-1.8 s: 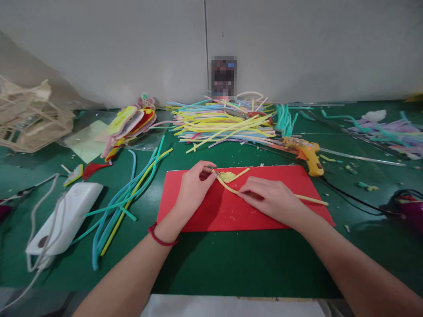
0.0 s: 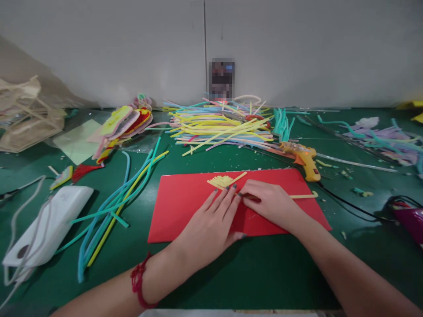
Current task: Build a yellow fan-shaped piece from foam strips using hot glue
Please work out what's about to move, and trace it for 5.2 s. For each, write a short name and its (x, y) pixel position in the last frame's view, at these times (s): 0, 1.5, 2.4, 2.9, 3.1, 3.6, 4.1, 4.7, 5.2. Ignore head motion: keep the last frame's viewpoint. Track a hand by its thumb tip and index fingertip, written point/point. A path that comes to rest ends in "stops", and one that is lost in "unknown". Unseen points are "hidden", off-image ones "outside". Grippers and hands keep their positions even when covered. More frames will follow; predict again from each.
long yellow foam strip: (294, 197) (280, 191) (285, 200) (276, 202) (275, 203) (271, 207) (272, 208) (264, 182) (246, 169)
left hand: (243, 230)/(239, 196) (236, 225)/(228, 186) (235, 222)/(226, 186) (235, 220)/(227, 187) (234, 219)/(227, 186) (233, 219)/(227, 187) (221, 210)/(225, 182) stops
right hand: (244, 195)/(241, 198) (242, 196)/(241, 200) (239, 195)/(238, 193) (232, 189)/(230, 189) (231, 188)/(231, 191) (230, 191)/(231, 195) (230, 188)/(227, 190) (226, 184)/(226, 191) (247, 187)/(236, 182)

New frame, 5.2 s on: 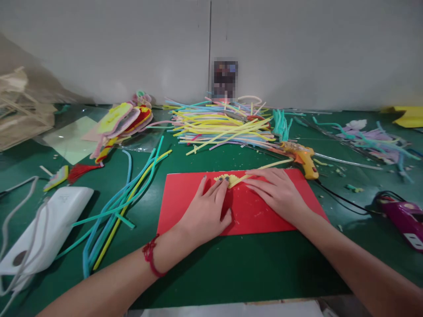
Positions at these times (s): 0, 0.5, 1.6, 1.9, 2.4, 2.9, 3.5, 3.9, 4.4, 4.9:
yellow fan-shaped piece: (231, 180) (233, 179) (232, 179) (233, 179) (232, 180) (232, 179) (230, 181) (232, 182) (232, 152) (230, 150)
long yellow foam strip: (264, 167) (266, 171) (271, 171) (273, 172) (258, 181) stops
orange hot glue gun: (302, 156) (302, 156) (302, 156) (302, 156) (300, 155) (354, 133) (278, 154) (272, 154) (290, 150) (280, 154)
left hand: (229, 209)/(231, 182) (235, 208)/(233, 186) (235, 209)/(233, 186) (235, 209)/(232, 186) (236, 209)/(232, 186) (236, 210)/(233, 185) (224, 171)/(224, 173) (227, 183)/(229, 179) (233, 161)/(226, 163) (231, 153)/(233, 158)
right hand: (253, 185)/(241, 181) (254, 190)/(246, 177) (247, 204)/(239, 181) (249, 200)/(240, 182) (300, 164)/(305, 161) (332, 152)/(339, 149) (262, 166)/(272, 164) (259, 168)/(268, 166) (270, 165)/(281, 164) (265, 169)/(278, 169)

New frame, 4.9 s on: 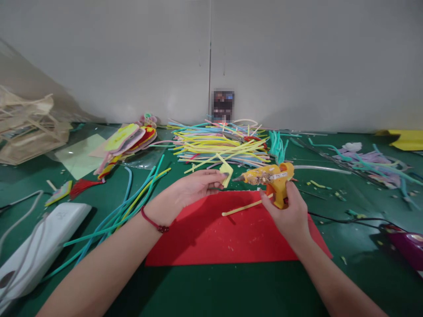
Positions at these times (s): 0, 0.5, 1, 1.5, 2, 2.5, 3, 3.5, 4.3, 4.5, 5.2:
yellow fan-shaped piece: (226, 172) (226, 172) (227, 173) (228, 173) (228, 174) (230, 175) (232, 177) (234, 179) (237, 183) (238, 184) (225, 170)
left hand: (226, 176)/(229, 179) (230, 175)/(223, 177) (230, 175)/(224, 178) (230, 176)/(224, 179) (231, 177)/(224, 180) (235, 180)/(227, 183) (237, 183)/(229, 186) (238, 185)/(231, 184) (241, 190)/(234, 188) (241, 191)/(235, 188) (228, 173)/(226, 176)
right hand: (261, 192)/(273, 192) (261, 193)/(272, 194) (263, 193)/(272, 195) (264, 191)/(273, 196) (266, 190)/(274, 192) (269, 188)/(277, 189) (269, 188)/(278, 191) (269, 188)/(278, 191) (269, 187)/(279, 192) (270, 187)/(280, 191) (266, 190)/(275, 194)

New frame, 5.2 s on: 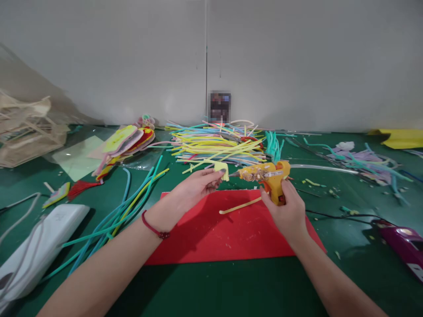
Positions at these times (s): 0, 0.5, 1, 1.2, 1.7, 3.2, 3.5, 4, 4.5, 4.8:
yellow fan-shaped piece: (221, 169) (221, 168) (220, 167) (220, 167) (221, 171) (207, 189) (219, 204) (222, 198) (219, 193) (229, 209)
long yellow foam strip: (251, 203) (251, 203) (251, 203) (251, 203) (251, 203) (243, 220) (236, 215) (238, 208) (250, 198) (259, 202)
orange hot glue gun: (270, 176) (270, 176) (269, 176) (269, 176) (289, 168) (288, 179) stops
left hand: (225, 172)/(223, 176) (224, 172)/(221, 174) (224, 171)/(220, 174) (223, 171)/(221, 174) (226, 176)/(223, 181) (210, 194)/(202, 200) (220, 207)/(215, 209) (220, 200)/(216, 203) (218, 195)/(212, 197) (226, 210)/(222, 213)
right hand: (262, 188)/(270, 193) (262, 188)/(269, 191) (262, 189)/(269, 193) (262, 189)/(269, 192) (275, 177)/(285, 178) (243, 223)/(238, 228) (235, 209)/(237, 207) (242, 202)/(241, 204) (237, 218)/(234, 226) (244, 214)/(236, 218)

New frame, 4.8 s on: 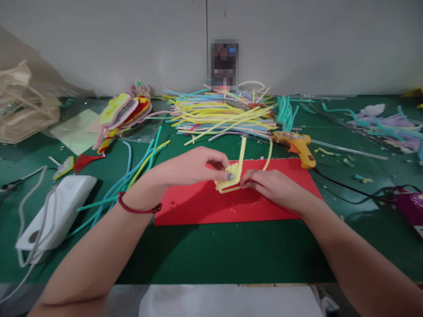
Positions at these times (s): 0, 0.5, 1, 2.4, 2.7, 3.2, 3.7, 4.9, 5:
yellow fan-shaped piece: (232, 175) (232, 196) (232, 176) (231, 168) (230, 172) (230, 185) (229, 191) (231, 190) (232, 190)
long yellow foam strip: (264, 169) (265, 163) (261, 156) (261, 160) (248, 162) (249, 164) (249, 165) (252, 162) (253, 160)
left hand: (229, 176)/(225, 179) (232, 199)/(226, 202) (230, 178)/(224, 181) (234, 172)/(225, 174) (231, 174)/(226, 174) (229, 182)/(229, 184) (229, 187)/(227, 190) (231, 190)/(230, 186) (231, 187)/(231, 182)
right hand: (247, 182)/(239, 187) (248, 178)/(242, 183) (274, 148)/(264, 149) (264, 152)/(262, 157) (241, 166)/(245, 173) stops

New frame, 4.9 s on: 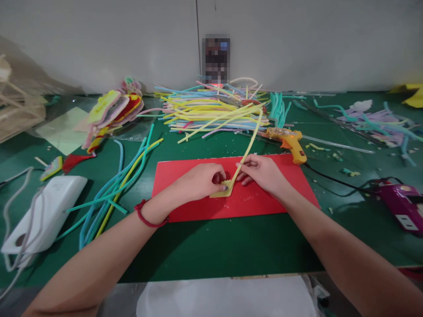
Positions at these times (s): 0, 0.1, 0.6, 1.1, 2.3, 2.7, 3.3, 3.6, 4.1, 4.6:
long yellow foam strip: (244, 158) (245, 157) (246, 156) (245, 156) (244, 155) (244, 154) (253, 151) stops
left hand: (225, 187)/(224, 183) (225, 184)/(225, 180) (228, 191)/(228, 183) (229, 193)/(229, 187) (230, 193)/(229, 185) (230, 193)/(229, 186) (213, 171)/(210, 173) (214, 179)/(209, 182) (213, 179)/(209, 184) (214, 174)/(213, 177)
right hand: (234, 166)/(240, 169) (233, 166)/(240, 169) (234, 164)/(240, 168) (235, 163)/(240, 165) (233, 174)/(235, 175) (238, 175)/(235, 178) (240, 173)/(240, 176) stops

